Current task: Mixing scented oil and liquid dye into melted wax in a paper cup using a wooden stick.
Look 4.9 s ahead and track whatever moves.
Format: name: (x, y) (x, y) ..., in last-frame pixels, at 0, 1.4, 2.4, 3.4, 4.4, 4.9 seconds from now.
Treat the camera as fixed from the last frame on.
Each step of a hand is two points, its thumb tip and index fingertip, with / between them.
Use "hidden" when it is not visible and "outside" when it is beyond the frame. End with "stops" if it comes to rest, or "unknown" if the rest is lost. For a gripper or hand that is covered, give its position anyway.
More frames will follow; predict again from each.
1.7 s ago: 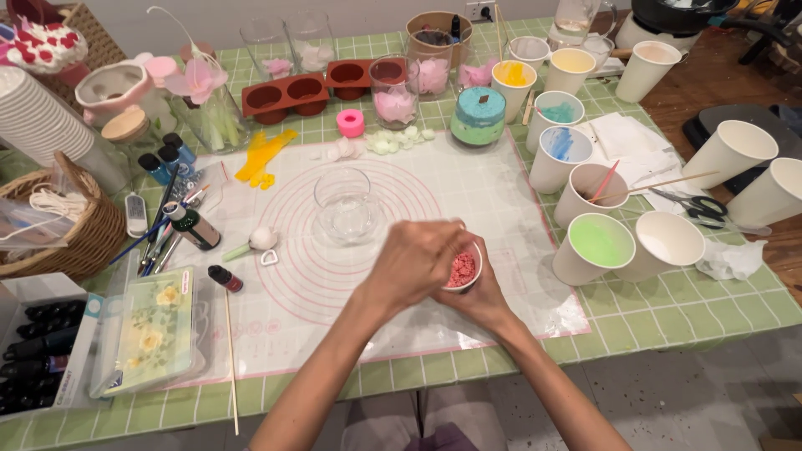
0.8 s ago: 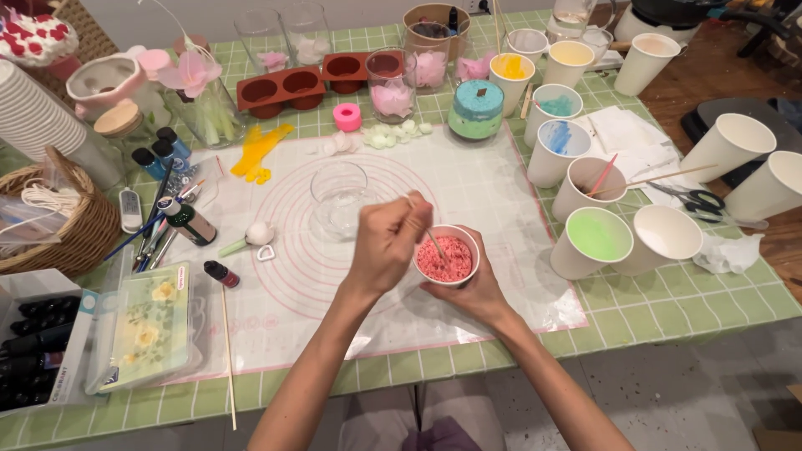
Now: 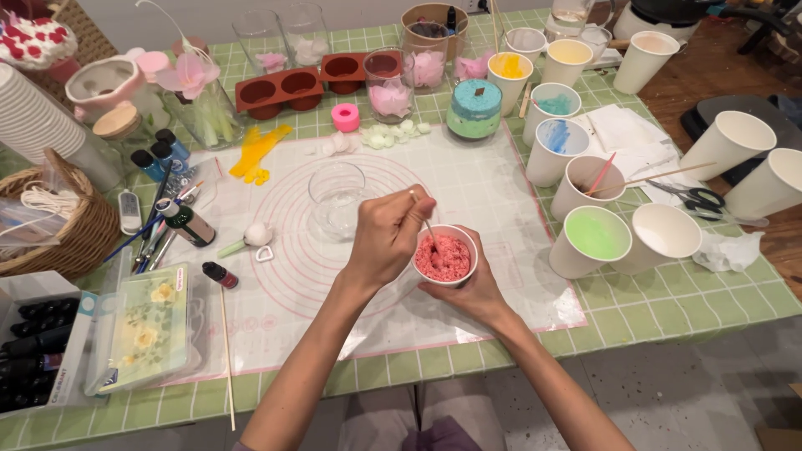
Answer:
paper cup of red wax: (445, 258) (458, 263) (460, 253) (458, 245) stops
short wooden stirring stick: (429, 229) (460, 223) hidden (452, 221) hidden hidden
left hand: (429, 197)/(424, 214) (470, 228)/(456, 236) (495, 197)/(473, 205) (455, 216)/(450, 228) (467, 183)/(429, 208) (479, 187)/(441, 210)
right hand: (421, 288)/(447, 230) (423, 285)/(451, 221) (435, 272)/(464, 218) stops

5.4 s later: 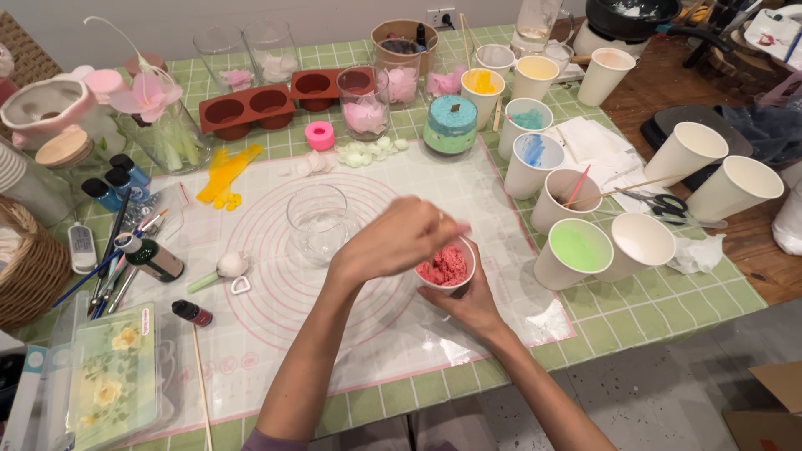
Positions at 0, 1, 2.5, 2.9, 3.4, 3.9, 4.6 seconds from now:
short wooden stirring stick: (442, 225) (446, 231) (438, 211) (452, 245) (460, 228) (449, 247) (431, 278)
left hand: (459, 214)/(419, 235) (474, 237)/(457, 244) (460, 213)/(413, 227) (480, 219)/(444, 235) (476, 231)/(435, 247) (466, 202)/(445, 226) (440, 264)/(438, 271)

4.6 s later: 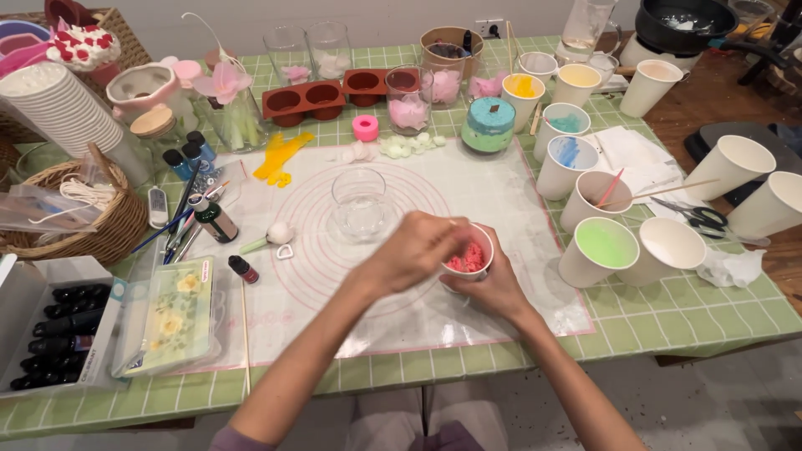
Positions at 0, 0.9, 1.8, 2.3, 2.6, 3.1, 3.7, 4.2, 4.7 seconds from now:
short wooden stirring stick: (459, 248) (472, 241) (460, 238) (447, 221) (452, 233) (455, 223) (447, 232) (455, 228) hidden
left hand: (468, 234)/(466, 244) (483, 219)/(471, 235) (472, 217)/(456, 236) (463, 193)/(448, 212) (472, 207)/(457, 229) (470, 196)/(466, 203) (468, 206)/(451, 226) (465, 207)/(460, 214) (483, 227)/(475, 237)

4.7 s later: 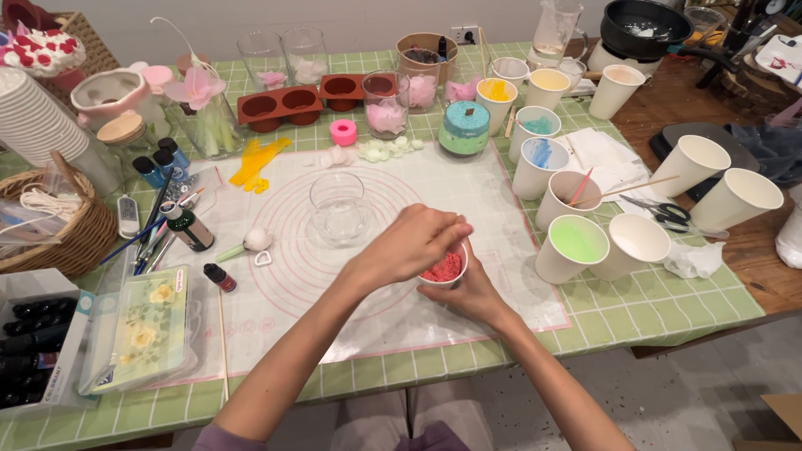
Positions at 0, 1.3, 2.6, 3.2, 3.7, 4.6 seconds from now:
short wooden stirring stick: hidden (434, 223) hidden (441, 225) (451, 235) (439, 231)
left hand: (463, 226)/(455, 237) (445, 216)/(445, 224) (465, 224)/(459, 239) (456, 218)/(448, 237) (464, 235)/(458, 244) (456, 228)/(456, 234)
right hand: (422, 291)/(440, 226) (420, 291)/(435, 235) (418, 292)/(437, 236) (421, 293)/(437, 233) (418, 295)/(441, 228) (416, 287)/(454, 237)

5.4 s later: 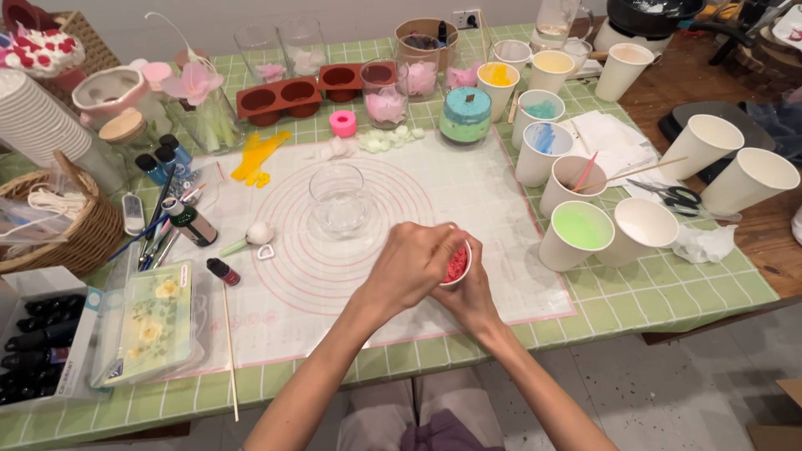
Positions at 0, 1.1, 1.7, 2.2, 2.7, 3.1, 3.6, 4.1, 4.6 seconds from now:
short wooden stirring stick: hidden (430, 248) (447, 240) (452, 258) (428, 235) (434, 228) (434, 242) (454, 228) (447, 226)
left hand: (454, 228)/(451, 232) (430, 237)/(431, 247) (452, 228)/(447, 235) (453, 261)/(448, 267) (439, 223)/(431, 243) (425, 199)/(419, 226) (438, 226)/(429, 242) (459, 213)/(454, 226) (476, 228)/(469, 241)
right hand: (419, 284)/(455, 232) (426, 286)/(453, 231) (430, 289)/(456, 231) (431, 286)/(458, 233) (430, 287)/(458, 231) (435, 290)/(459, 228) (430, 285)/(463, 240) (431, 301)/(464, 237) (424, 284)/(459, 237)

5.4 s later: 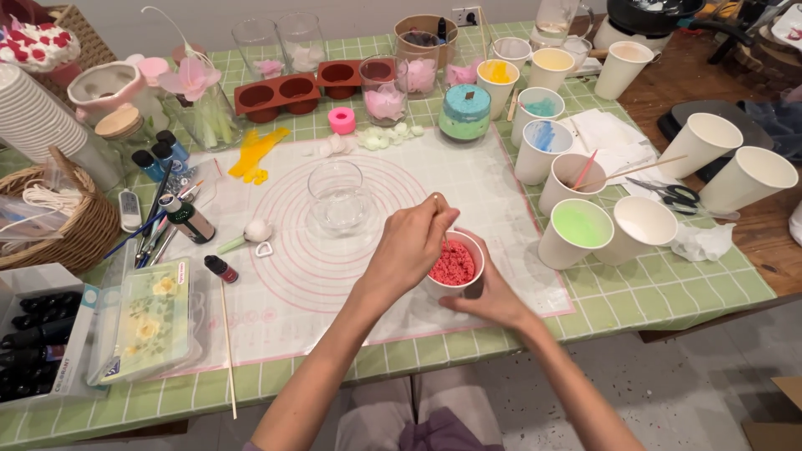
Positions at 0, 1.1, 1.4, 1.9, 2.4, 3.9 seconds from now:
paper cup of red wax: (455, 263) (457, 260) (462, 264) (451, 257) (423, 255) (423, 255)
short wooden stirring stick: (440, 219) (440, 232) (454, 239) (430, 240) (365, 222) (365, 222)
small red dye bottle: (224, 271) (224, 271) (224, 271) (224, 271) (214, 270) (225, 323)
black dye bottle cap: (213, 263) (213, 263) (213, 263) (213, 263) (204, 261) (217, 304)
left hand: (450, 205)/(444, 219) (442, 217)/(440, 224) (457, 221)/(452, 224) (428, 214)/(428, 232) (245, 260)/(211, 234) (296, 307)/(300, 290)
right hand: (443, 304)/(455, 232) (428, 287)/(464, 230) (432, 288)/(459, 234) (421, 276)/(459, 232) (408, 293)/(454, 218) (273, 289)/(264, 278)

